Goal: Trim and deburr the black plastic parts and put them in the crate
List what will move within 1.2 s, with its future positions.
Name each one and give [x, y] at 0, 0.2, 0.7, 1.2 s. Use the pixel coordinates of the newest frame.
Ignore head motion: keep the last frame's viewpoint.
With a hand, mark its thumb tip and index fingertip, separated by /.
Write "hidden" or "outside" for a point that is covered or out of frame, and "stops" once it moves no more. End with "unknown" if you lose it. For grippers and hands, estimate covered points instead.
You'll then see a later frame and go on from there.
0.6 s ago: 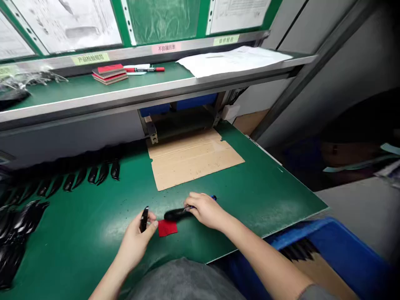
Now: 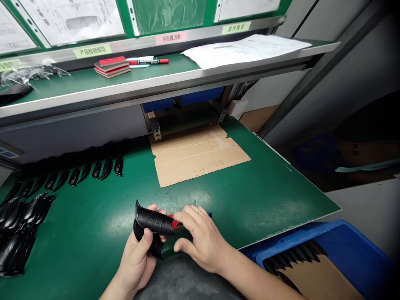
blue utility knife: [200, 217] [204, 216] [207, 222] hidden
curved black plastic part: [155, 220] [154, 231] [157, 237] [159, 238]
curved black plastic part: [149, 242] [144, 250] [145, 253] [149, 258]
left hand: [148, 226]/[150, 209] [148, 238]/[149, 216] [151, 245]/[153, 224] [150, 245]/[148, 223]
right hand: [180, 248]/[173, 220] [180, 250]/[173, 222] [177, 250]/[184, 240] [189, 255]/[176, 233]

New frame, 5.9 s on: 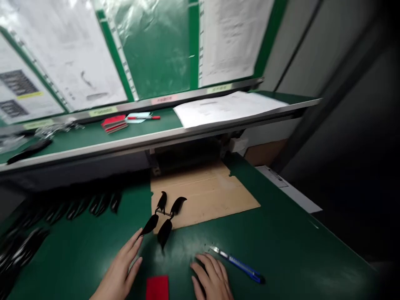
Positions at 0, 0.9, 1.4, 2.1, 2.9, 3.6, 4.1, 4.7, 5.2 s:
red sanding pad: [157, 288] [162, 289] outside [147, 282] outside [133, 298] outside [138, 291] [147, 289]
black plastic sprue with molded parts: [164, 215] [122, 280] outside outside outside outside outside outside outside
left hand: [141, 257]/[144, 235] [114, 264]/[111, 267] outside outside outside outside outside outside outside

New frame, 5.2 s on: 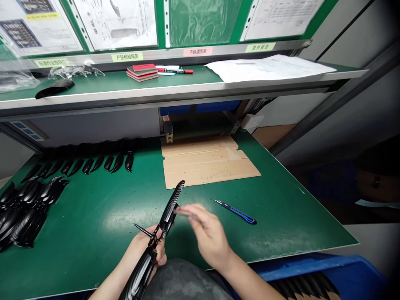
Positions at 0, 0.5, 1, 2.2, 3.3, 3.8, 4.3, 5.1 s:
blue utility knife: [238, 212] [238, 212] [238, 212] [238, 212] [238, 212] [238, 212] [238, 212] [206, 216]
black plastic sprue with molded parts: [155, 237] [146, 246] [162, 238] [122, 206] [138, 209] hidden hidden hidden
pair of curved black plastic parts: hidden hidden hidden hidden hidden hidden [152, 227] [177, 237]
left hand: [166, 224]/[168, 230] [155, 228]/[156, 197] [170, 223]/[154, 231] [118, 199]/[115, 213] [143, 210]/[144, 211] outside/[26, 189] [152, 221]/[160, 219] [180, 223]/[186, 235]
right hand: [193, 214]/[182, 209] [185, 208]/[179, 193] [173, 222]/[171, 220] [156, 237]/[149, 214] unknown

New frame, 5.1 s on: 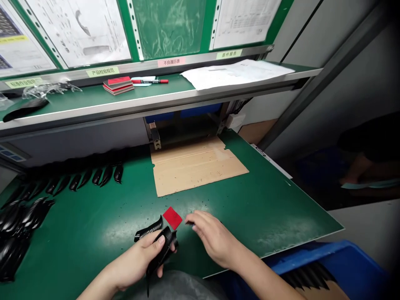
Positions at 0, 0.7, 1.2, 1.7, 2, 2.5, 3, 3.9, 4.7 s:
blue utility knife: [190, 223] [199, 215] [200, 217] [201, 219] [200, 220] [195, 224] [197, 236] [200, 267] hidden
pair of curved black plastic parts: [161, 250] [160, 265] [159, 259] [155, 258] [155, 261] [155, 259] [159, 260] [171, 277] [285, 294]
left hand: [164, 235]/[172, 246] [168, 250]/[170, 273] [165, 246]/[170, 250] [157, 240]/[159, 233] [157, 245]/[159, 235] [156, 244]/[159, 234] [159, 249]/[161, 236] [170, 265]/[173, 246] unknown
right hand: [197, 222]/[190, 223] [165, 255]/[181, 241] [177, 235]/[184, 244] [167, 258]/[175, 235] [162, 258]/[177, 241] [164, 262]/[173, 241] [169, 266]/[177, 252] [184, 263]/[187, 272] outside

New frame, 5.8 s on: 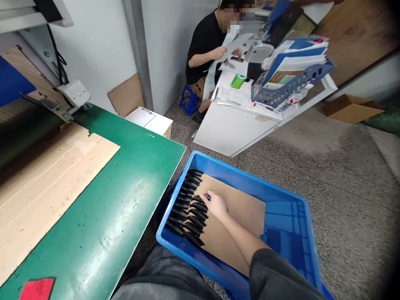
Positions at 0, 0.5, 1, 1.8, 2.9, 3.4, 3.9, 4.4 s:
blue utility knife: [208, 197] [79, 287] outside outside hidden outside outside hidden
pair of curved black plastic parts: [198, 203] [170, 253] hidden hidden hidden hidden hidden hidden
right hand: [200, 194]/[202, 194] outside unknown

